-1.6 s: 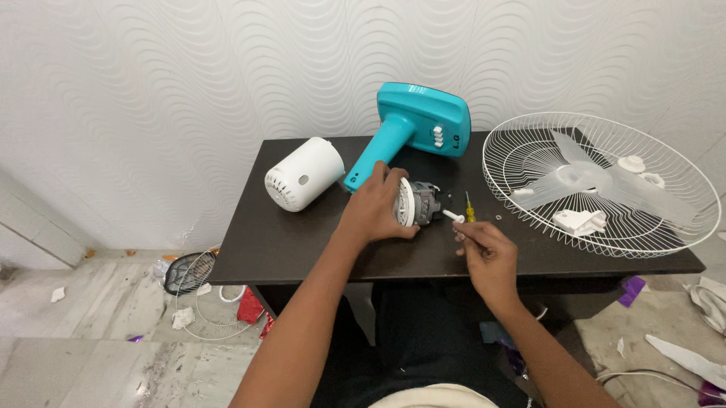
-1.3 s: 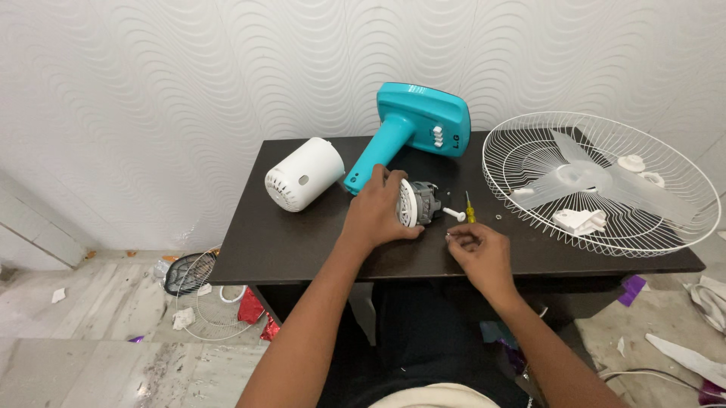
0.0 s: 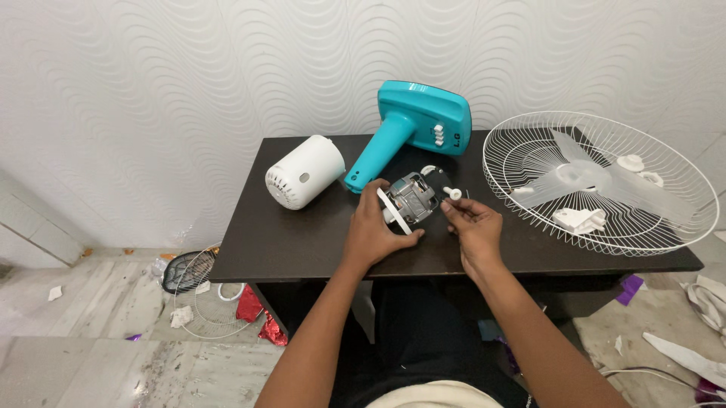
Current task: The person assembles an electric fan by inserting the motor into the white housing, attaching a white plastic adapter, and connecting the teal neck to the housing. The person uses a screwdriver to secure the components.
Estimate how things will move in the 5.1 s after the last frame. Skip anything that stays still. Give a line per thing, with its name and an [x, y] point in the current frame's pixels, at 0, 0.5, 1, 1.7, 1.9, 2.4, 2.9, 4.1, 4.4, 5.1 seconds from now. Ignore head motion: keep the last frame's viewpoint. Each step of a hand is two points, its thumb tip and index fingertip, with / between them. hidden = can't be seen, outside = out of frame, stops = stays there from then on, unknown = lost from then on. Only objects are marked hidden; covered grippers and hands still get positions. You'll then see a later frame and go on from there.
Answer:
yellow screwdriver: [467, 195] [467, 195] [469, 204] [472, 216] [465, 213] [470, 224] [460, 217] [452, 214] [456, 218] [450, 210]
right hand: [446, 207]/[447, 201] [446, 205]/[447, 201] [445, 207]/[454, 200] [462, 225]/[478, 209] [469, 223]/[475, 214] [465, 229]/[462, 213] [456, 223]/[455, 207] [454, 221]/[462, 217] [457, 221]/[465, 214] [456, 218]/[471, 225]

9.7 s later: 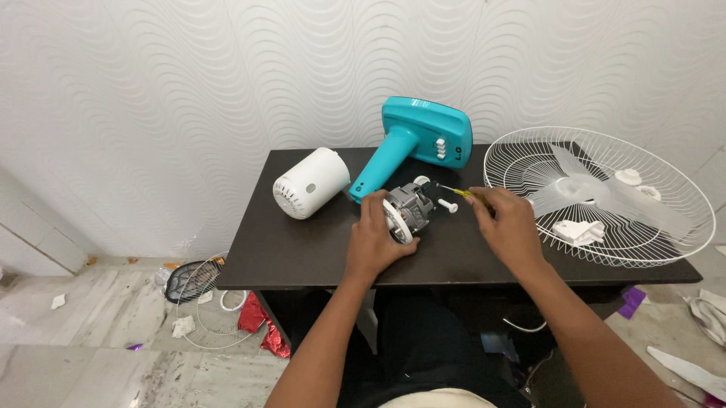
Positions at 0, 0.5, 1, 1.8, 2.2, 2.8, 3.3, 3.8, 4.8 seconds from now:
yellow screwdriver: [462, 193] [458, 193] [458, 193] [457, 194] [463, 197] [461, 192] [451, 188] [444, 186] [467, 204]
left hand: [417, 241]/[386, 193] [417, 241]/[387, 193] [418, 242]/[388, 193] [417, 243]/[387, 193] [417, 241]/[388, 192] [417, 241]/[388, 193] [418, 240]/[389, 193] [417, 242]/[388, 194] [439, 217]/[416, 169]
right hand: [469, 199]/[470, 190] [463, 199]/[465, 189] [466, 200]/[468, 191] [462, 206]/[469, 196] [463, 205]/[475, 190] [458, 196]/[471, 195] [452, 188]/[476, 196] [447, 187]/[468, 192] [469, 213]/[470, 198]

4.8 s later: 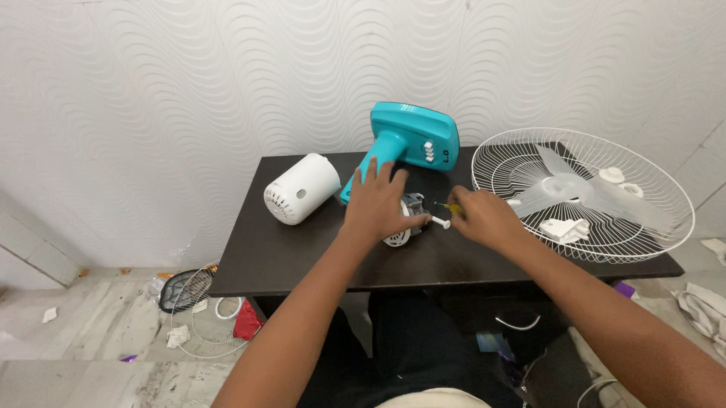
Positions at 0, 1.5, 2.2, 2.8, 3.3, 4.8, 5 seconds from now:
yellow screwdriver: [453, 207] [451, 209] [450, 210] [462, 230] [449, 244] [433, 243] [433, 245]
left hand: [426, 220]/[401, 173] [429, 221]/[427, 199] [428, 221]/[426, 200] [436, 186]/[424, 181] [406, 251]/[401, 189] [397, 253]/[402, 203] [398, 254]/[402, 204]
right hand: [455, 216]/[455, 201] [452, 216]/[454, 205] [451, 218]/[456, 212] [461, 233]/[459, 224] [443, 248]/[444, 236] [429, 249]/[443, 250] [432, 251]/[444, 253]

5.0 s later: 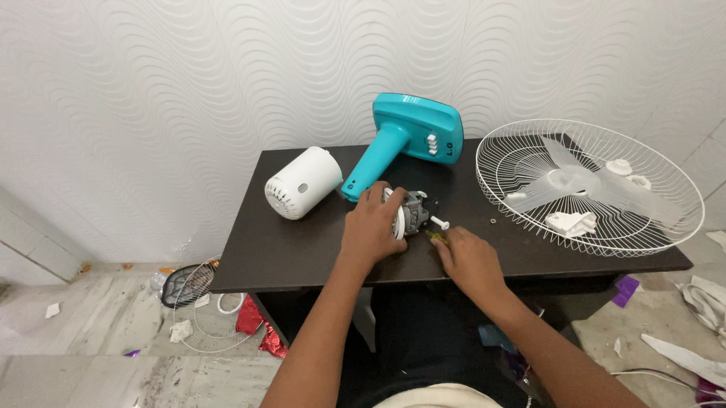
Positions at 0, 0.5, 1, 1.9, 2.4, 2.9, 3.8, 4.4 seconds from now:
grey fan motor with white front plate: [411, 213] [411, 213] [410, 211] [411, 212] [400, 212] [405, 212] [406, 217] [427, 224]
yellow screwdriver: [437, 236] [449, 235] [442, 235] [446, 235] [480, 221] [463, 210] [462, 215] hidden
left hand: [401, 245]/[405, 195] [402, 242]/[405, 195] [401, 243]/[405, 196] [401, 243]/[404, 194] [399, 215]/[375, 175] [353, 212]/[339, 190] [368, 223]/[382, 209] [373, 229]/[372, 208]
right hand: [435, 242]/[447, 244] [449, 243]/[453, 234] [447, 240]/[456, 245] [444, 240]/[459, 243] [482, 224]/[491, 222] [463, 223]/[467, 209] [407, 243]/[426, 221] [447, 211]/[438, 200]

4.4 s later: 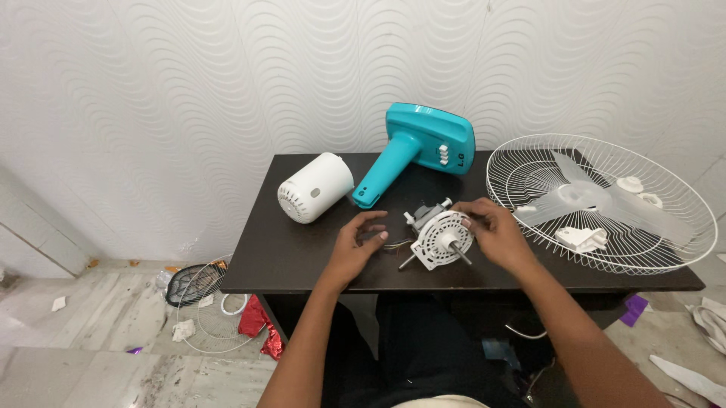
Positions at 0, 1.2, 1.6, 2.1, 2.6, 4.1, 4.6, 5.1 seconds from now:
grey fan motor with white front plate: [439, 233] [429, 233] [416, 223] [405, 222] [427, 221] [456, 186] [447, 199] [448, 211]
white motor housing: [315, 188] [315, 188] [315, 188] [315, 188] [315, 188] [378, 213] [376, 213] [373, 220]
left hand: [386, 236]/[385, 215] [391, 230]/[387, 213] [411, 243]/[401, 205] [405, 249]/[393, 210] [405, 249]/[381, 213] [339, 214]/[353, 206] [342, 220]/[345, 202] [335, 224]/[340, 206]
right hand: [460, 221]/[451, 209] [438, 246]/[450, 205] [427, 256]/[424, 193] [418, 258]/[454, 179] [435, 232]/[446, 193] [468, 200]/[487, 152] [456, 215]/[469, 165] [459, 228]/[470, 177]

